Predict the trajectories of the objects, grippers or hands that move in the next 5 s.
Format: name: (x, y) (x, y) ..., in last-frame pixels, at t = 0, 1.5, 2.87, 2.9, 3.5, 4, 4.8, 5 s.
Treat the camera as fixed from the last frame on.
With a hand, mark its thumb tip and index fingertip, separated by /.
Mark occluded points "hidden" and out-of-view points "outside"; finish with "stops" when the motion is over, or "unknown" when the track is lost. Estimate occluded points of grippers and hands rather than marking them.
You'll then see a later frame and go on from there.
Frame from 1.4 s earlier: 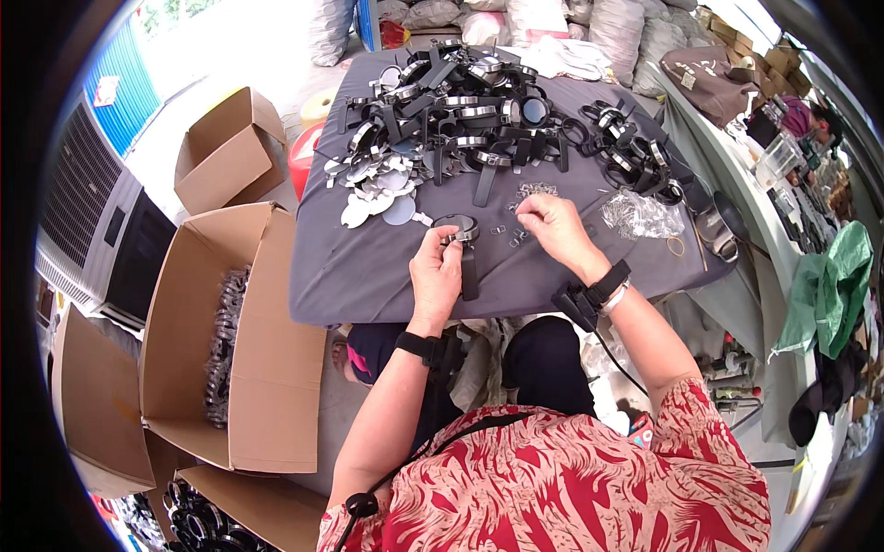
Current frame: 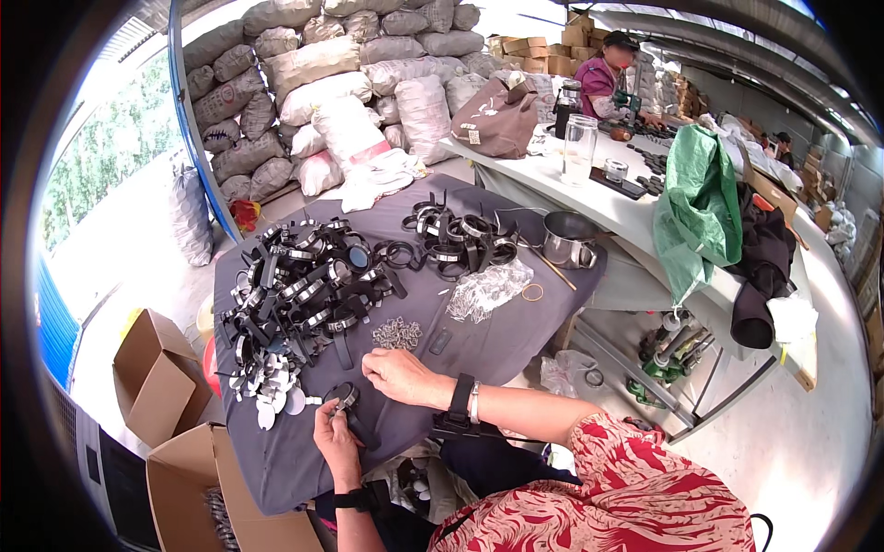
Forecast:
right hand: (373, 374)/(371, 372) (392, 388)/(394, 389) (393, 390)/(395, 388) (393, 390)/(396, 389) (390, 388)/(393, 384) (392, 393)/(394, 388) (372, 389)/(372, 389) (362, 395)/(362, 393)

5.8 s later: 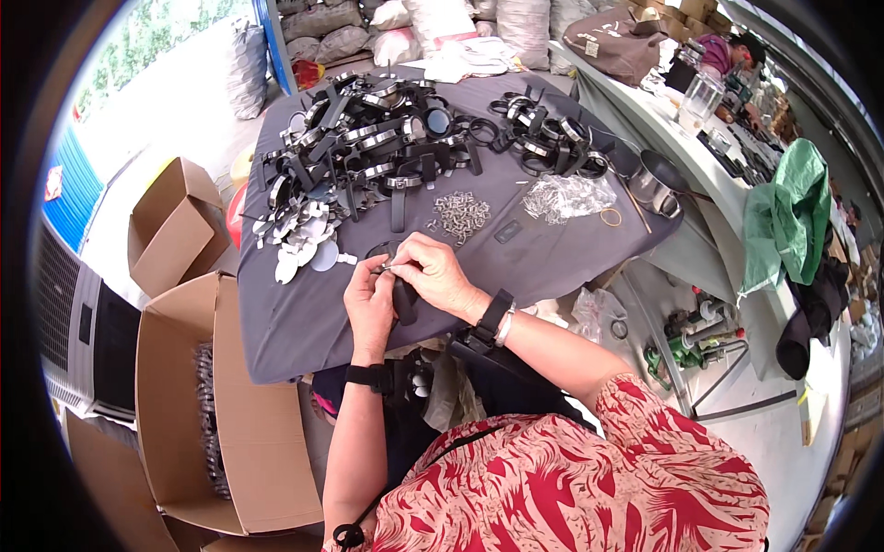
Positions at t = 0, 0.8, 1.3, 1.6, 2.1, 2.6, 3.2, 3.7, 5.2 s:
left hand: (388, 271)/(387, 259) (377, 273)/(380, 266) (381, 269)/(383, 262) (375, 274)/(378, 268) (386, 267)/(387, 260) (385, 267)/(387, 258) (382, 268)/(384, 260) (367, 279)/(370, 267) (382, 284)/(377, 283)
right hand: (396, 266)/(400, 264) (518, 219)/(520, 218) (520, 215)/(522, 217) (519, 214)/(519, 211) (425, 248)/(425, 249) (405, 259)/(404, 262) (394, 266)/(396, 269) (381, 279)/(396, 261) (393, 278)/(394, 265)

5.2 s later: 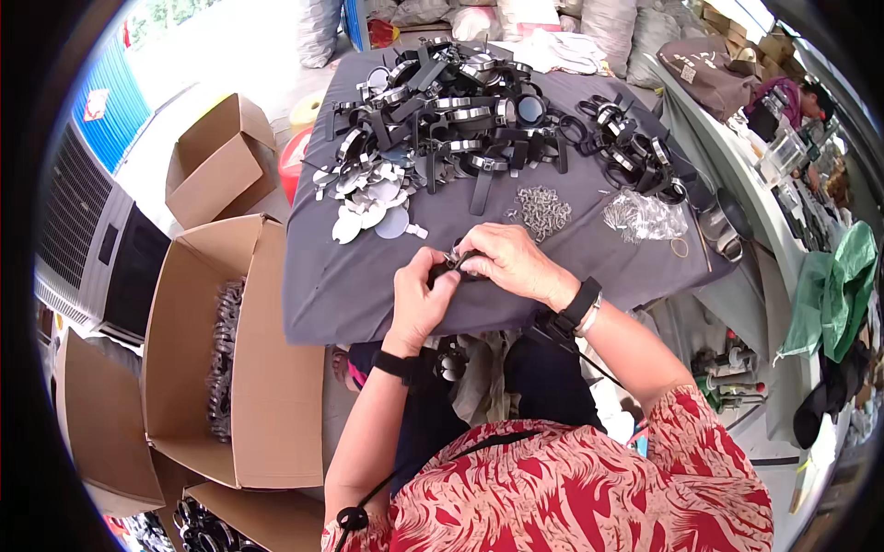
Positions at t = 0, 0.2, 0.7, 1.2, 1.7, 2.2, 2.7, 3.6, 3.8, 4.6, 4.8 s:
black and steel ring lid with handle: (456, 264) (465, 265) (459, 223) hidden hidden hidden hidden hidden hidden hidden hidden
black and steel ring lid with handle: (573, 131) (573, 131) (573, 131) (573, 131) (573, 131) (580, 143) (493, 202) (454, 240) (456, 250) stops
round metal disc with tab: (392, 222) (392, 222) (392, 222) (392, 222) (392, 222) (392, 222) (392, 222) (391, 212) (417, 213) (440, 250) (436, 248)
thin dark metal tool: (450, 264) (454, 250) (559, 239) (561, 241) (606, 214) (592, 222) stops
left hand: (450, 268)/(446, 266) (455, 276)/(441, 270) (437, 224)/(436, 232) (498, 144)/(494, 146) (477, 272)/(472, 279) (485, 278)/(481, 285) (473, 256)/(453, 225) (471, 271)/(452, 241) (470, 272)/(444, 236) (468, 267)/(451, 237) (469, 266)/(459, 242)
right hand: (467, 266)/(471, 253) (459, 265)/(459, 252) (553, 242)/(561, 242) (554, 249)/(562, 241) (577, 232)/(580, 227) (595, 166)/(596, 163) (515, 239)/(523, 246) (424, 225)/(427, 214) (442, 195)/(441, 195) (474, 257)/(466, 248) (472, 256)/(467, 248)

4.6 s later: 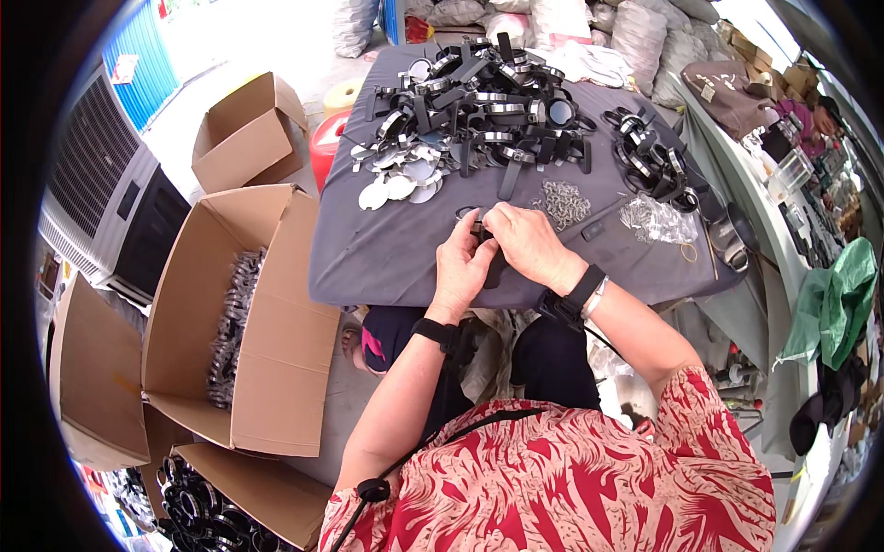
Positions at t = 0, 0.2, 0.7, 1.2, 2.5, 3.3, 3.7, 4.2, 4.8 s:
left hand: (491, 242)/(477, 214) (492, 242)/(484, 219) (461, 239)/(474, 225) (470, 231)/(480, 221) (466, 234)/(476, 223) (460, 234)/(470, 226) (478, 228)/(486, 219) (481, 233)/(488, 222) (466, 239)/(472, 226)
right hand: (498, 232)/(493, 222) (497, 231)/(493, 222) (475, 242)/(478, 234) (494, 229)/(498, 225) (524, 239)/(530, 234) (543, 259)/(547, 259) (526, 232)/(525, 231) (507, 232)/(509, 227) (484, 237)/(487, 236)

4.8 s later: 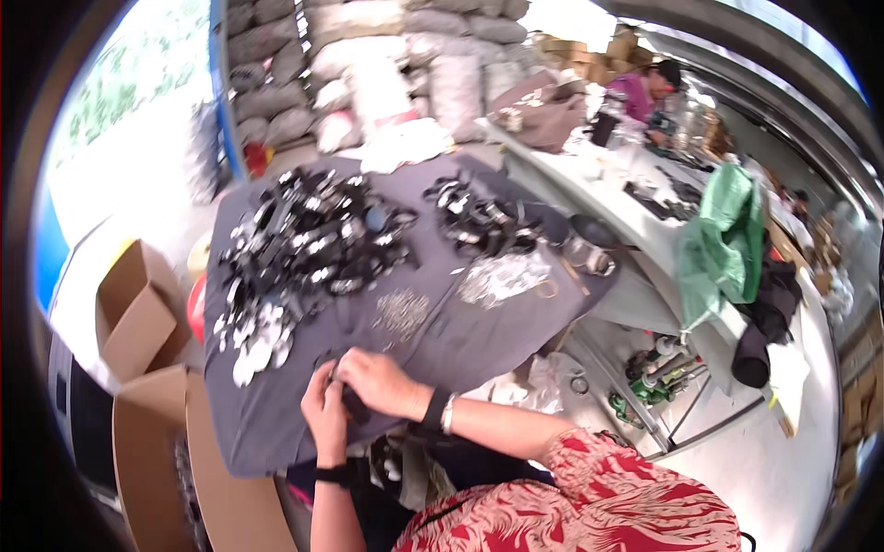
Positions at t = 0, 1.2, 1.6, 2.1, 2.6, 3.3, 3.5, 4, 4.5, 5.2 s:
black and steel ring lid with handle: (336, 370) (341, 357) (337, 364) (341, 358) (341, 358) (337, 360) (335, 359) (340, 358) (349, 353) (352, 354)
right hand: (349, 374)/(351, 371) (429, 319)/(429, 316) (466, 303)/(466, 301) (460, 295)/(460, 293) (462, 296)/(463, 296) (447, 321)/(446, 315) (437, 331)/(440, 329) (431, 337)/(438, 333) (378, 349)/(379, 351) (362, 356)/(362, 360)

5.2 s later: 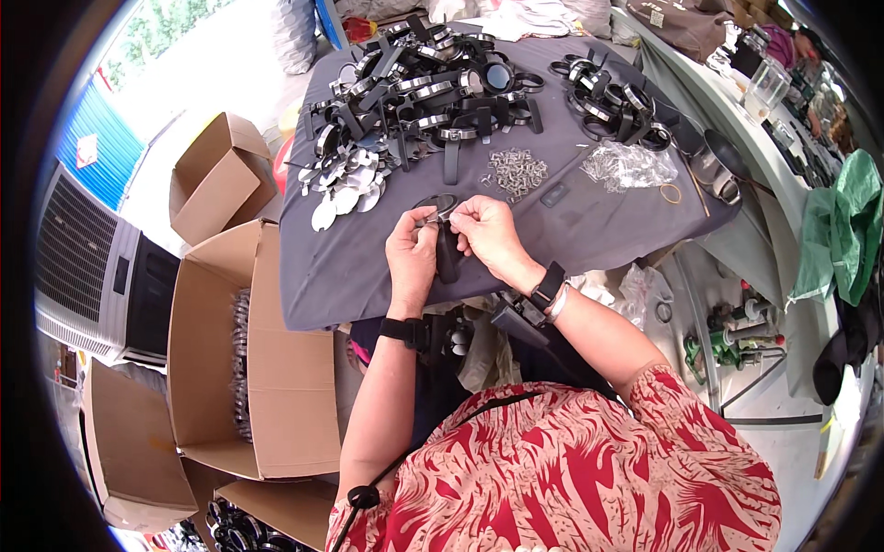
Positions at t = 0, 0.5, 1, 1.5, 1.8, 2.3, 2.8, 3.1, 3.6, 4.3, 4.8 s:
round metal disc with tab: (437, 204) (436, 199) (437, 202) (438, 205) (439, 207) (454, 210) hidden hidden hidden (442, 212) (436, 219)
thin dark metal tool: (557, 175) (557, 175) (557, 175) (557, 175) (565, 164) (521, 181) (445, 230) (443, 230) (434, 229) (496, 199) (535, 182)
left hand: (432, 224)/(435, 213) (431, 219)/(435, 210) (423, 226)/(429, 216) (433, 220)/(437, 208) (428, 223)/(423, 223) (434, 223)/(432, 227) (432, 224)/(431, 231) (434, 240)/(429, 239) (440, 235)/(423, 234) (421, 226)/(411, 232) (418, 231)/(410, 239)
right hand: (452, 215)/(451, 219) (448, 213)/(450, 221) (445, 219)/(447, 222) (448, 222)/(459, 206) (524, 198)/(537, 188) (515, 196)/(516, 182) (451, 226)/(447, 214) (447, 231)/(445, 219) (435, 223)/(434, 211) outside (554, 183)/(562, 179)

